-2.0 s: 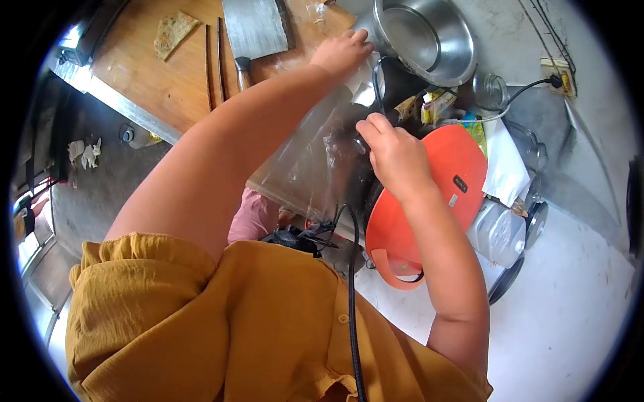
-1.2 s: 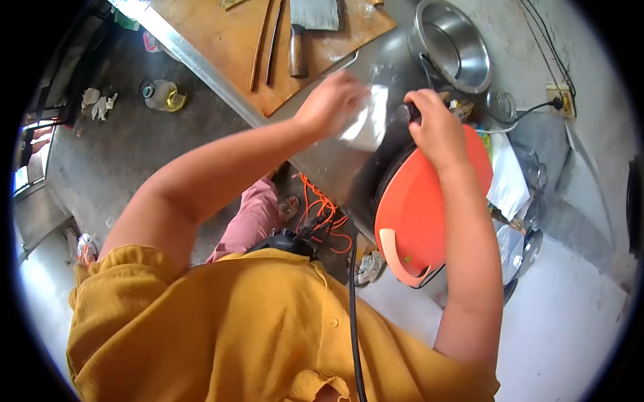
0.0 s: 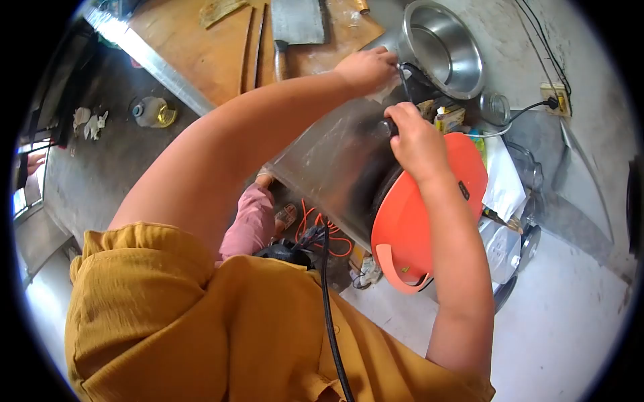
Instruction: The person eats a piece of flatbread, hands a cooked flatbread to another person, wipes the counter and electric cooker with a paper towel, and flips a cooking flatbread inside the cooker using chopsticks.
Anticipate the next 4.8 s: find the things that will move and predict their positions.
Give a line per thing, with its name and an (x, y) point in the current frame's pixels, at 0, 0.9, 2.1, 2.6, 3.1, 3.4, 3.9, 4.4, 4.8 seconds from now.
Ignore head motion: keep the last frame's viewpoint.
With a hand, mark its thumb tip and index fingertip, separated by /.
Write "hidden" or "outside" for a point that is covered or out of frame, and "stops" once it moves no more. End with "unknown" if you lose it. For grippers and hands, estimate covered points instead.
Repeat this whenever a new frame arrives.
white paper towel: (387, 62) (245, 218) (345, 256) (308, 137) (170, 115) (138, 67) (100, 48) (108, 46) outside
black-handled gas torch: (390, 126) (366, 123) (383, 118) stops
left hand: (385, 77)/(390, 72) (245, 207)/(259, 197) (344, 240)/(350, 236) (299, 152)/(305, 134) (171, 118)/(174, 108) (136, 69)/(141, 66) (103, 41)/(109, 40) (111, 42)/(112, 39) outside
right hand: (400, 131)/(391, 114) (378, 129)/(371, 124) (396, 345)/(398, 338) (389, 334)/(389, 326) (381, 319)/(381, 310) (317, 263)/(316, 250) (246, 166)/(246, 149) (202, 121)/(205, 102) (207, 110)/(210, 92)

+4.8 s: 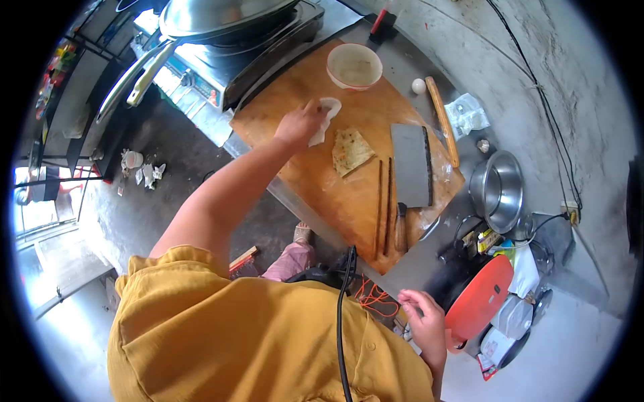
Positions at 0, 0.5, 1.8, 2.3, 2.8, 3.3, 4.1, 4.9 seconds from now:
white paper towel: (324, 119) (275, 87) (352, 314) (423, 263) stops
orange electric cooker lid: (479, 299) (479, 299) (479, 299) (479, 299) (479, 299) (476, 302) (476, 304) (501, 305)
left hand: (316, 122)/(322, 111) (276, 99)/(273, 90) (356, 314)/(358, 311) (423, 275)/(435, 266) (385, 309)/(402, 308) (301, 280)/(309, 274) (304, 312)/(305, 306) (302, 325)/(302, 319)
right hand: (405, 303)/(405, 292) (403, 307)/(403, 296) (423, 387)/(427, 381) (427, 398)/(430, 393) (448, 365)/(462, 360) (450, 353)/(457, 349) (455, 358)/(461, 355) (509, 361)/(515, 354)

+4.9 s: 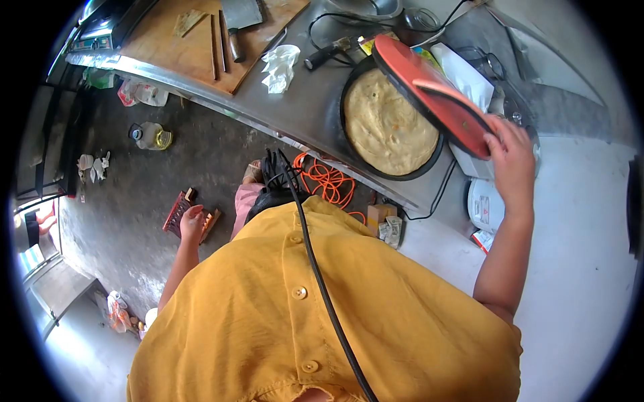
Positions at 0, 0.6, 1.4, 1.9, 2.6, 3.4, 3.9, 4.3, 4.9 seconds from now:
orange electric cooker lid: (433, 92) (395, 110) (394, 111) (396, 109) (396, 109) (398, 109) (402, 109) (463, 54) (456, 30)
pair of long wooden chopsticks: (218, 44) (218, 44) (218, 44) (218, 44) (207, 38) (200, 42) (183, 51) (189, 48) (200, 74)
left hand: (200, 212)/(201, 207) (199, 208)/(200, 202) (200, 207)/(201, 201) (213, 78)/(204, 65) (192, 63)/(184, 57) (178, 72)/(176, 72) (161, 89)/(165, 92) (163, 96)/(170, 97) (177, 134)/(183, 132)
right hand: (489, 136)/(491, 118) (397, 189)/(402, 174) (392, 188)/(397, 172) (386, 187)/(394, 172) (386, 184)/(391, 169) (383, 184)/(391, 170) (395, 181)/(402, 168) (528, 48)/(532, 43) outside

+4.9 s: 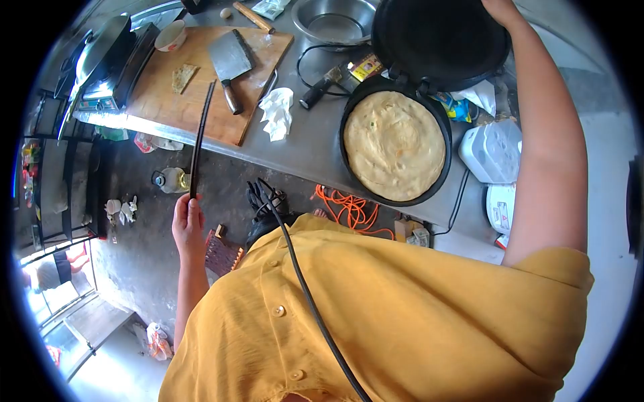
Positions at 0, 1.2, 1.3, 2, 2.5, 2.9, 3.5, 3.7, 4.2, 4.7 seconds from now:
orange electric cooker lid: (441, 35) (419, 46) stops
pair of long wooden chopsticks: (201, 139) (433, 176) (427, 173) (425, 170) (377, 184) (360, 191) (361, 183) (348, 185) (394, 178) (436, 179)
large round flatbread: (394, 146) (394, 146) (394, 146) (394, 146) (394, 146) (390, 149) (370, 150) (374, 148) (389, 142) (407, 140)
left hand: (192, 199)/(197, 195) (280, 197)/(287, 197) (281, 198)/(288, 197) (272, 205)/(278, 204) (270, 205)/(277, 205) (263, 207)/(270, 206) (254, 207)/(260, 206) (246, 198)/(253, 197) (232, 163)/(240, 164) (221, 155)/(229, 156)
right hand: outside (458, 174)/(440, 171) (448, 169)/(432, 168) (439, 165)/(426, 165) (373, 183)/(373, 182) (351, 193)/(352, 192) (361, 183)/(361, 184) (339, 192)/(341, 189) (413, 183)/(400, 186) (469, 203)/(451, 196)

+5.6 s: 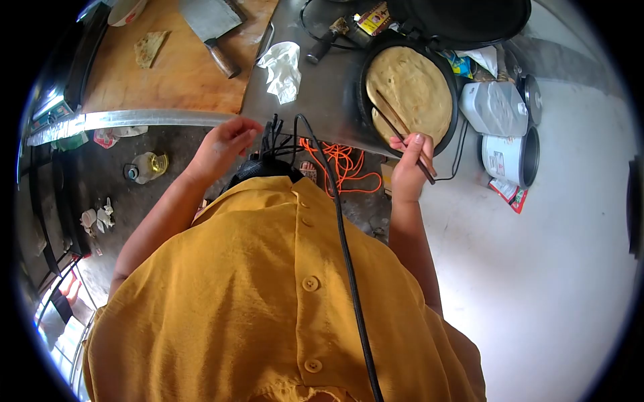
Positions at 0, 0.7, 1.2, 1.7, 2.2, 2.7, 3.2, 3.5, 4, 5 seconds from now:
pair of long wooden chopsticks: (402, 135) (437, 142) (442, 163) (496, 153) (504, 129) (494, 119) (494, 118) (494, 112) (498, 119) (495, 120)
left hand: (253, 133)/(260, 133) (252, 129)/(259, 131) (277, 133)/(282, 134) (357, 157)/(356, 154) (364, 169)/(363, 165) (369, 165)/(367, 162) (404, 145)/(402, 143) (399, 148)/(397, 146) (452, 121)/(446, 117) (446, 82)/(456, 82)
right hand: (419, 136)/(407, 141) (466, 148)/(448, 144) (470, 162)/(456, 163) (502, 147)/(491, 147) (509, 122)/(500, 122) (509, 113)/(499, 116) (497, 109)/(489, 111) (506, 106)/(496, 109) (510, 113)/(501, 116) (511, 117)/(502, 121)

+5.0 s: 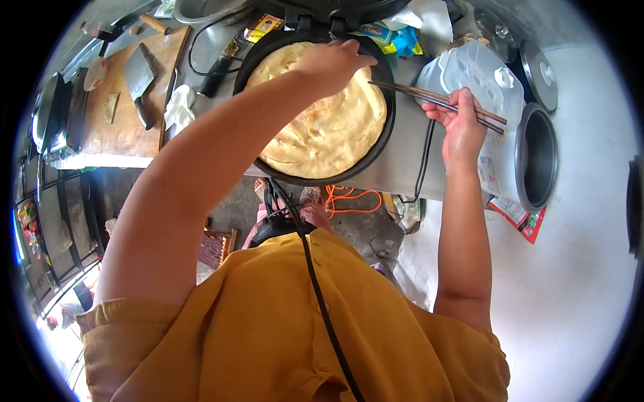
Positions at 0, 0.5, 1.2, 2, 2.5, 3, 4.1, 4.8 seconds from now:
pair of long wooden chopsticks: (438, 103) (423, 131) (442, 66) (342, 203) (406, 210) (364, 118) (98, 167) (129, 104)
large round flatbread: (318, 113) (317, 116) (328, 48) (303, 109) (310, 106) stops
left hand: (347, 68)/(369, 62) (347, 65)/(348, 61) outside (220, 192)/(219, 183) (206, 208)/(205, 199) (189, 223)/(188, 212) (102, 163)/(109, 160) (132, 117)/(126, 108)
right hand: (466, 89)/(451, 100) (459, 124)/(444, 132) (551, 95)/(513, 105) (338, 208)/(346, 206) (414, 203)/(403, 208) (358, 122)/(356, 115) (107, 187)/(93, 185) (157, 175)/(150, 155)

